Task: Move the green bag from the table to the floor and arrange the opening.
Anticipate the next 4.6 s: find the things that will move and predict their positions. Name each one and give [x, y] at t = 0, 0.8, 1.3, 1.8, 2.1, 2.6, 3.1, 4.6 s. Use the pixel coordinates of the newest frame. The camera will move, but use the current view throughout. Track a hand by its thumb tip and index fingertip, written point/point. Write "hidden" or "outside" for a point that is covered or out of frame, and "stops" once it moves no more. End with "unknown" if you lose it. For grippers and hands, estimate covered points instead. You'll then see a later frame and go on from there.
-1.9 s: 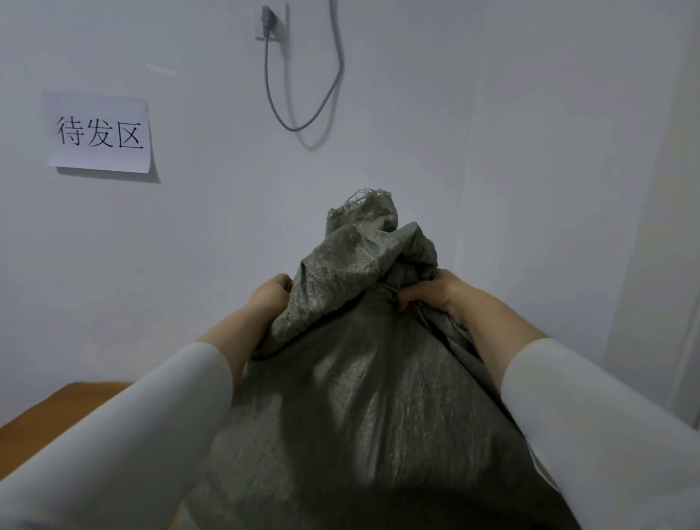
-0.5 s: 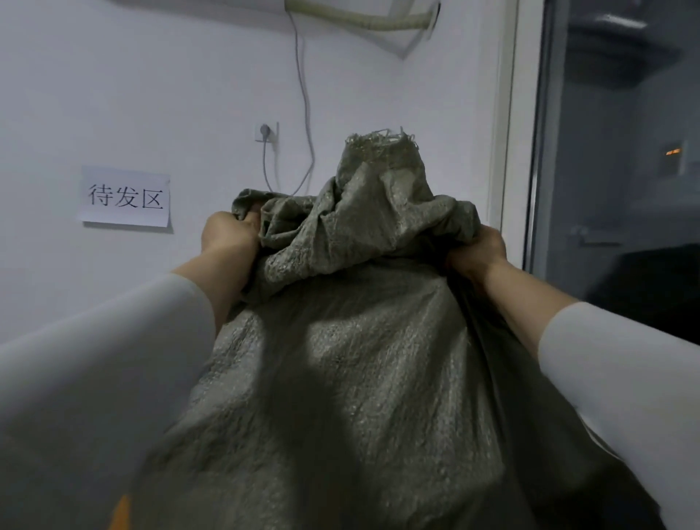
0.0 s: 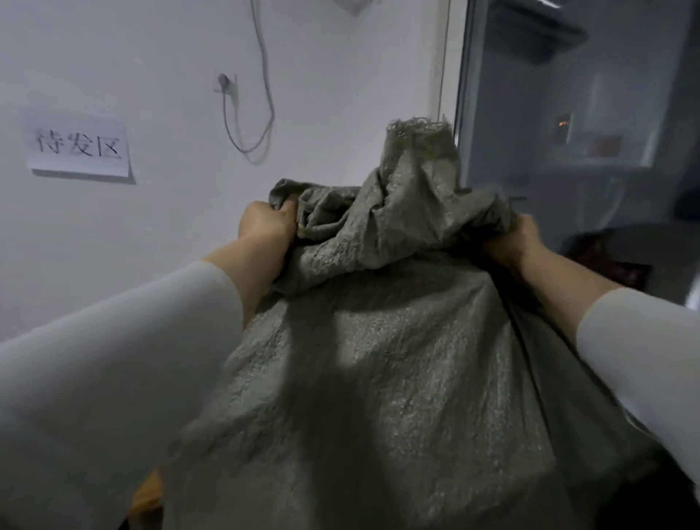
green woven bag: [399, 355] outside outside outside outside outside outside outside
left hand: [290, 200]/[285, 224] [346, 436]/[331, 469] outside outside outside outside outside outside
right hand: [484, 236]/[483, 222] [602, 437]/[592, 416] outside outside outside outside outside outside

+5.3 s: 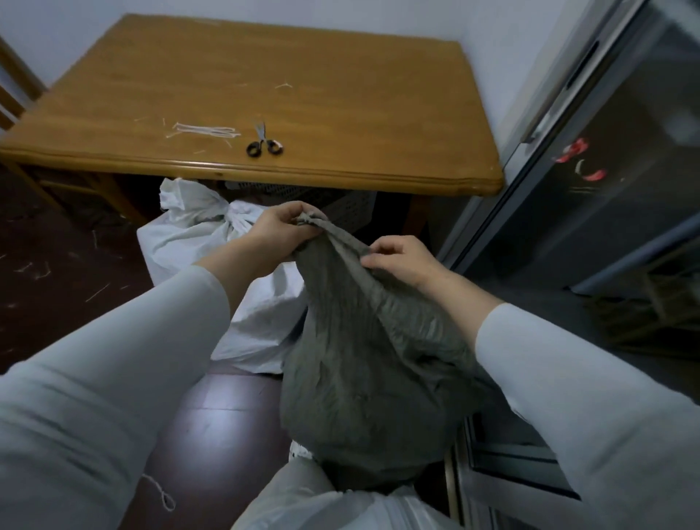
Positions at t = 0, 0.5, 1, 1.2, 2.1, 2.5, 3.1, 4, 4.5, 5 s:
green woven bag: [372, 361] [361, 353] [374, 333] [376, 337] [399, 332] [418, 335] [420, 340] [422, 342] [419, 336] [420, 348]
left hand: [322, 227]/[326, 222] [313, 246]/[327, 222] [331, 223]/[332, 218] [342, 219]/[339, 215] [379, 262]/[374, 243] [431, 268]/[422, 253] [415, 273]/[407, 258] [418, 267]/[416, 255] [423, 275]/[419, 258] [420, 288]/[409, 270]
right hand: [356, 253]/[359, 263] [359, 254]/[352, 257] [355, 230]/[372, 224] [379, 233]/[385, 233] [435, 243]/[437, 238] [428, 233]/[417, 227] [461, 272]/[467, 270] [447, 219]/[434, 225] [435, 256]/[443, 256] [464, 274]/[442, 264]

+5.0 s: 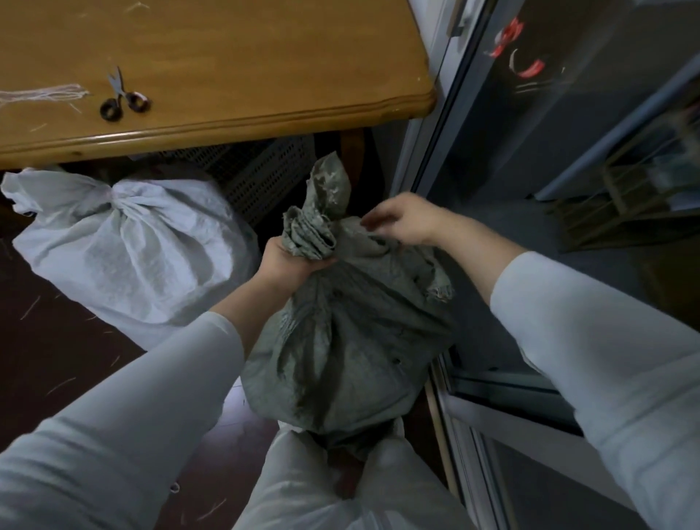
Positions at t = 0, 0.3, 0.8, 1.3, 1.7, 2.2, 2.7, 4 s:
left hand: [333, 259]/[320, 237] [331, 263]/[320, 245] [334, 257]/[327, 242] [338, 260]/[335, 250] [331, 249]/[321, 239] [318, 241]/[305, 233] [311, 238]/[297, 229] [375, 279]/[369, 250]
right hand: [383, 231]/[358, 222] [362, 260]/[357, 260] [362, 256]/[357, 251] [379, 271]/[376, 268] [354, 290]/[350, 271] [362, 290]/[375, 298] [430, 266]/[435, 250] [372, 227]/[356, 237]

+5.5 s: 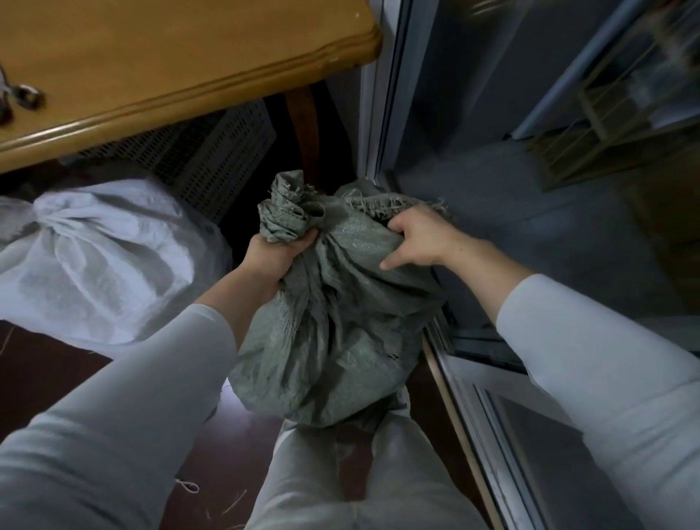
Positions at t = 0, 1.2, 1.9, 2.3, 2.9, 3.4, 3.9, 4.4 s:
green woven bag: [334, 311] [329, 306] [351, 309] [345, 307] [350, 310] [346, 312] [350, 294] [342, 318]
left hand: [316, 230]/[306, 223] [320, 220]/[306, 210] [352, 240]/[337, 223] [346, 244]/[334, 232] [340, 239]/[324, 230] [342, 242]/[328, 231] [315, 228]/[293, 221] [321, 239]/[303, 226]
right hand: [382, 267]/[392, 253] [383, 203]/[374, 161] [393, 186]/[375, 173] [390, 248]/[400, 183] [382, 237]/[368, 237] [371, 251]/[365, 247] [473, 220]/[495, 223] [327, 258]/[360, 149]

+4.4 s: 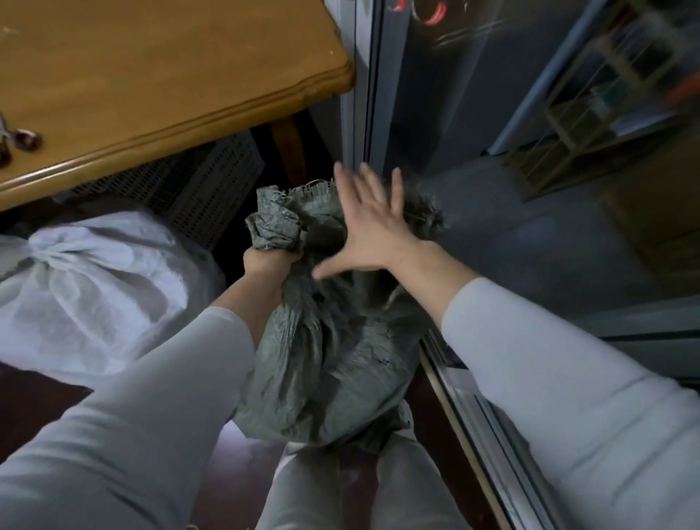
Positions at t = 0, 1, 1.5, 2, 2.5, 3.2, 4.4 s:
green woven bag: [334, 328] [335, 324] [341, 325] [345, 324] [338, 324] [336, 319] [303, 304]
left hand: [309, 253]/[291, 242] [355, 255]/[341, 230] [355, 241]/[341, 228] [370, 257]/[355, 236] [348, 245]/[328, 238] [348, 228]/[331, 225] [312, 271]/[302, 256]
right hand: [315, 269]/[341, 167] [361, 223]/[336, 219] [393, 251]/[394, 224] [371, 225]/[351, 221] [380, 266]/[386, 229] [359, 250]/[356, 226] [287, 256]/[298, 231]

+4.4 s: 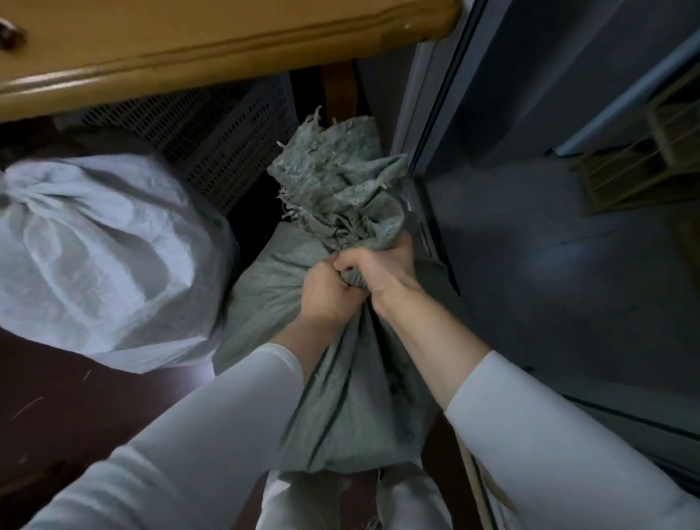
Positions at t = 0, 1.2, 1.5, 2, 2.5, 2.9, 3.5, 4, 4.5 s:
green woven bag: [345, 322] [341, 296] [344, 298] [330, 295] [352, 292] [338, 298] [347, 292] [355, 285] [341, 308]
left hand: [359, 276]/[348, 254] [366, 237]/[347, 235] [370, 255]/[353, 228] [383, 239]/[358, 221] [352, 210]/[355, 223] [343, 211]/[358, 226] [399, 188]/[365, 212] [368, 199]/[383, 206] [304, 225]/[320, 224]
right hand: [337, 257]/[362, 227] [369, 232]/[355, 178] [361, 224]/[323, 224] [347, 240]/[349, 224] [411, 151]/[402, 138] [319, 252]/[332, 220] [346, 237]/[350, 230] [346, 224]/[358, 200] [303, 209]/[324, 187]

